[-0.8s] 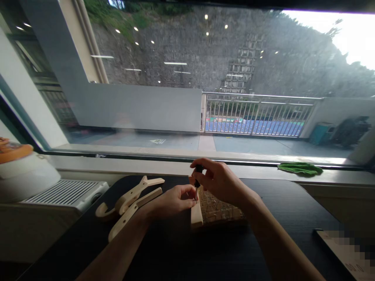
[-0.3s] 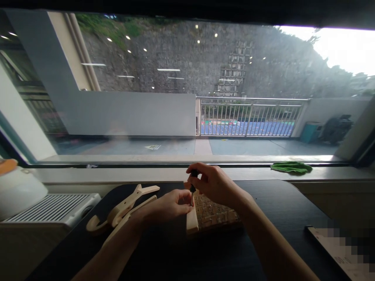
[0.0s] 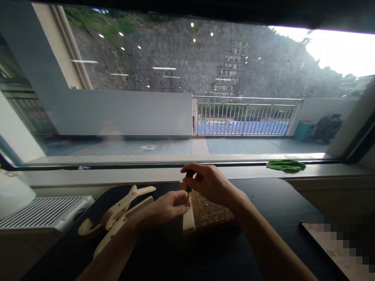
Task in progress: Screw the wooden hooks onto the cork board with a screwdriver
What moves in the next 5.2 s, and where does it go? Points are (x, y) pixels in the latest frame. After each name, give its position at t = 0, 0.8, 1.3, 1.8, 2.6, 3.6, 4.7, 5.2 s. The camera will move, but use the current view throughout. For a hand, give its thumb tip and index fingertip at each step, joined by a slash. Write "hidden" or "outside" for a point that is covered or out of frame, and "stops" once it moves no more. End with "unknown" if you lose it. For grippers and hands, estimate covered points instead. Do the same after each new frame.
right hand: (187, 180)/(182, 174) (185, 181)/(176, 174) (188, 178)/(178, 172) (185, 179)/(174, 172) (186, 177)/(177, 170) (186, 180)/(178, 176) (186, 179)/(176, 170) (183, 180)/(176, 173)

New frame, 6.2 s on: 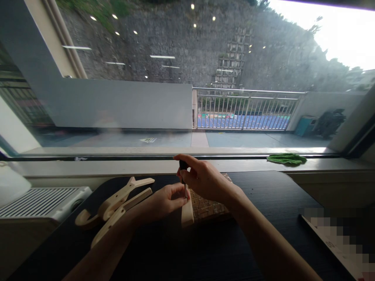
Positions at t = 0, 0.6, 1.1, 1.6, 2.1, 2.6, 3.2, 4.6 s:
right hand: (185, 174)/(175, 160) (187, 170)/(178, 159) (189, 170)/(177, 160) (187, 171)/(176, 161) (186, 171)/(176, 162) (184, 170)/(177, 162) (187, 169)/(181, 161) (182, 172)/(180, 165)

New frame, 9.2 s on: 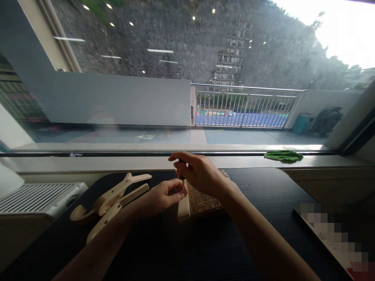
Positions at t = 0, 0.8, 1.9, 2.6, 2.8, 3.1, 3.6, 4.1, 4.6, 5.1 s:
right hand: (179, 165)/(170, 162) (183, 169)/(170, 157) (180, 167)/(175, 159) (176, 170)/(177, 166) (175, 170)/(168, 161) (178, 168)/(168, 163) (181, 166)/(173, 164) (181, 168)/(174, 162) (180, 168)/(169, 156) (178, 171)/(168, 157)

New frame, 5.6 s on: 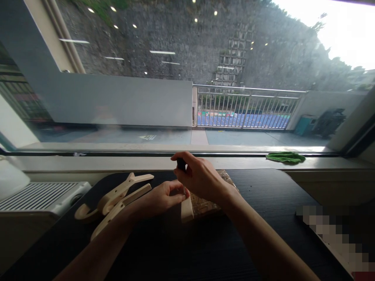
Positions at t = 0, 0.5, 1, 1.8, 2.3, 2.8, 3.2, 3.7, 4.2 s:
right hand: (179, 170)/(173, 159) (186, 167)/(182, 164) (185, 169)/(181, 166) (183, 166)/(176, 163) (183, 165)/(176, 160) (180, 169)/(172, 163) (184, 167)/(170, 158) (182, 167)/(176, 161) (179, 170)/(176, 164)

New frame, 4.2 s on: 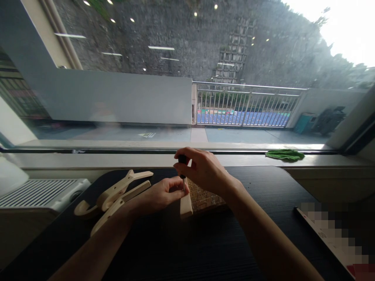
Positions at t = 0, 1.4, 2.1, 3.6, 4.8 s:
right hand: (178, 167)/(175, 161) (178, 166)/(174, 162) (182, 168)/(172, 160) (180, 165)/(176, 156) (187, 164)/(174, 155)

